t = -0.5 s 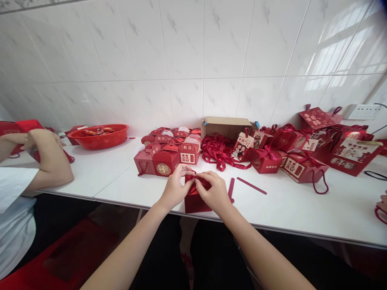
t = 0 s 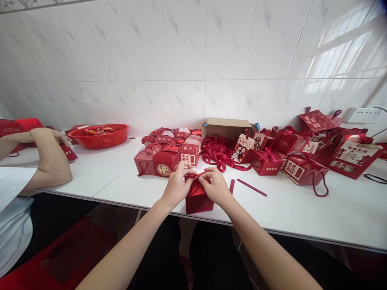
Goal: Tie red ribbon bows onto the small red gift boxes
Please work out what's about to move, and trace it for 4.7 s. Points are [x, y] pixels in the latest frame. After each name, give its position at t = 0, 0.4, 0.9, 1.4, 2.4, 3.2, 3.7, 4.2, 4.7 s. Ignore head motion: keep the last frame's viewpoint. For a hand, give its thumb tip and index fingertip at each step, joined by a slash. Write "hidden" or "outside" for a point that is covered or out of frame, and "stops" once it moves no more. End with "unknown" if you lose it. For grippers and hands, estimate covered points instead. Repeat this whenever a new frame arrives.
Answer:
red satin ribbon: [197, 177] [199, 175] [199, 184] [199, 185] [194, 186] [194, 187] [193, 187] stops
left hand: [193, 177]/[192, 170] [196, 178]/[193, 174] [196, 182]/[197, 182] [194, 183]/[195, 182] [191, 178]/[193, 178] [195, 178]/[192, 183] [192, 187]/[189, 185] [196, 184]/[192, 188] [197, 178]/[194, 184]
right hand: [200, 178]/[197, 182] [201, 174]/[196, 180] [208, 183]/[204, 177] [201, 175]/[199, 174] [211, 191]/[191, 199] [206, 192]/[189, 196] [206, 193]/[189, 196] [205, 193]/[188, 196] [207, 187]/[192, 188]

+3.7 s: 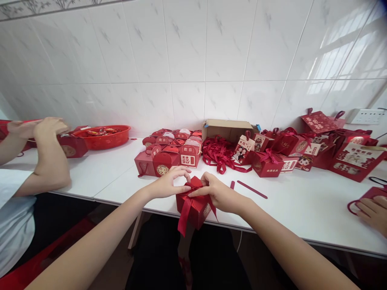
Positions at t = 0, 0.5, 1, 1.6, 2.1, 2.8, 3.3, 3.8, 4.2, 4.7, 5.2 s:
small red gift box: [195, 206] [194, 207] [196, 208] [197, 206] [198, 205] [198, 206] [198, 205] [200, 204] [200, 203] [201, 200] [309, 187]
red satin ribbon: [193, 188] [192, 191] [192, 191] [198, 186] [198, 186] [200, 186] [200, 184] [202, 184] [201, 189] [201, 185] [314, 176]
left hand: [192, 188]/[189, 186] [195, 186]/[191, 189] [197, 179]/[193, 186] [200, 185]/[196, 184] [202, 184]/[197, 185] [203, 186]/[199, 186] [205, 183]/[199, 186] [205, 186]/[200, 187] [193, 175]/[191, 174] [183, 193]/[184, 186] [182, 191]/[184, 187]
right hand: [206, 194]/[188, 197] [205, 194]/[188, 198] [206, 189]/[192, 190] [205, 184]/[202, 183] [211, 178]/[206, 179] [213, 177]/[210, 178] [214, 176]/[211, 176] [215, 174]/[213, 175] [232, 176]/[225, 167] [203, 215]/[236, 180] [284, 181]/[332, 186]

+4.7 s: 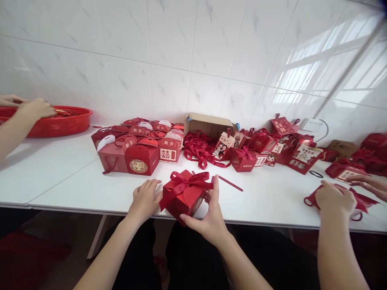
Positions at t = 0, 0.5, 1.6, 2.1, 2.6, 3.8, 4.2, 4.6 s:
small red gift box: [184, 199] [278, 182] [283, 181] stops
red satin ribbon: [184, 184] [282, 173] [286, 169] stops
red paper strip with flower tab: [210, 187] [210, 187] [197, 185] [194, 190] [193, 187] [201, 189] [213, 183] [200, 185]
straight red paper strip: [230, 183] [230, 183] [205, 179] [189, 180] [189, 180] [200, 190] [210, 189] [204, 185]
right hand: [185, 215]/[219, 177] [259, 176]/[293, 180] [198, 195]/[199, 188] [201, 206]/[200, 203] [201, 184]/[199, 187] [212, 198]/[212, 202] [222, 186]/[218, 188] [202, 187]/[209, 190]

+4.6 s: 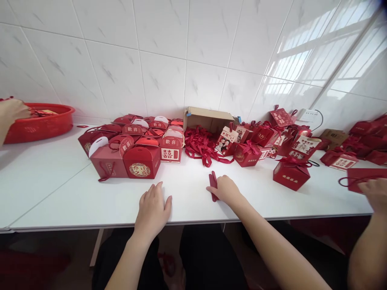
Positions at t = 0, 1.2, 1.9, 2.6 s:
small red gift box: [142, 161] [142, 161] [144, 162] [168, 180]
right hand: [210, 186]/[217, 188] [201, 140]/[202, 136] [200, 170]/[199, 161] unknown

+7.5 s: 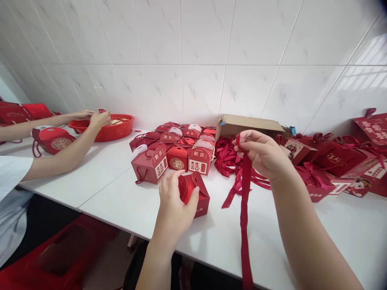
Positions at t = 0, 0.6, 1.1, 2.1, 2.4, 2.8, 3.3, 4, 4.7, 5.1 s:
small red gift box: [195, 196] [197, 200] [200, 207] [196, 206] [197, 207] [201, 211] [207, 213] [206, 210] stops
red satin ribbon: [245, 205] [240, 220] [240, 224] [231, 220] [225, 218] [228, 221] [231, 224] [229, 221] [239, 219] [234, 213]
left hand: [193, 187]/[186, 172] [185, 194]/[196, 178] [196, 192]/[200, 184] [191, 187]/[189, 182] [183, 183]/[178, 181] [186, 187]/[182, 183] [186, 185]/[188, 184] [130, 177]/[126, 174] [192, 201]/[180, 212] [181, 201]/[174, 205]
right hand: [239, 145]/[242, 139] [209, 180]/[205, 172] [209, 181]/[203, 176] [205, 165]/[208, 173] [199, 171]/[202, 177] [196, 185]/[196, 193] [193, 188]/[188, 194] [224, 181]/[224, 181] [236, 207]/[248, 213] [239, 197]/[245, 201]

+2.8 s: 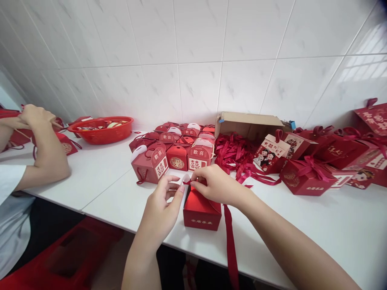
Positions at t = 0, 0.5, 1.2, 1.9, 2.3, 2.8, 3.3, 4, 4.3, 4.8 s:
red satin ribbon: [228, 217] [231, 220] [229, 217] [239, 215] [234, 209] [225, 198] [222, 200] [223, 200] [228, 207] [241, 226]
left hand: [185, 185]/[181, 182] [185, 183]/[187, 183] [129, 177]/[125, 175] [192, 199]/[181, 210] [181, 199]/[175, 204] [187, 200]/[182, 186] [193, 215]/[196, 215] unknown
right hand: [195, 183]/[196, 191] [193, 186]/[188, 192] [222, 177]/[223, 178] [235, 203]/[248, 209] [238, 193]/[245, 198] [237, 193]/[230, 202] [236, 194]/[233, 194] [246, 195]/[247, 200] [257, 197]/[258, 199] [282, 161]/[270, 158]

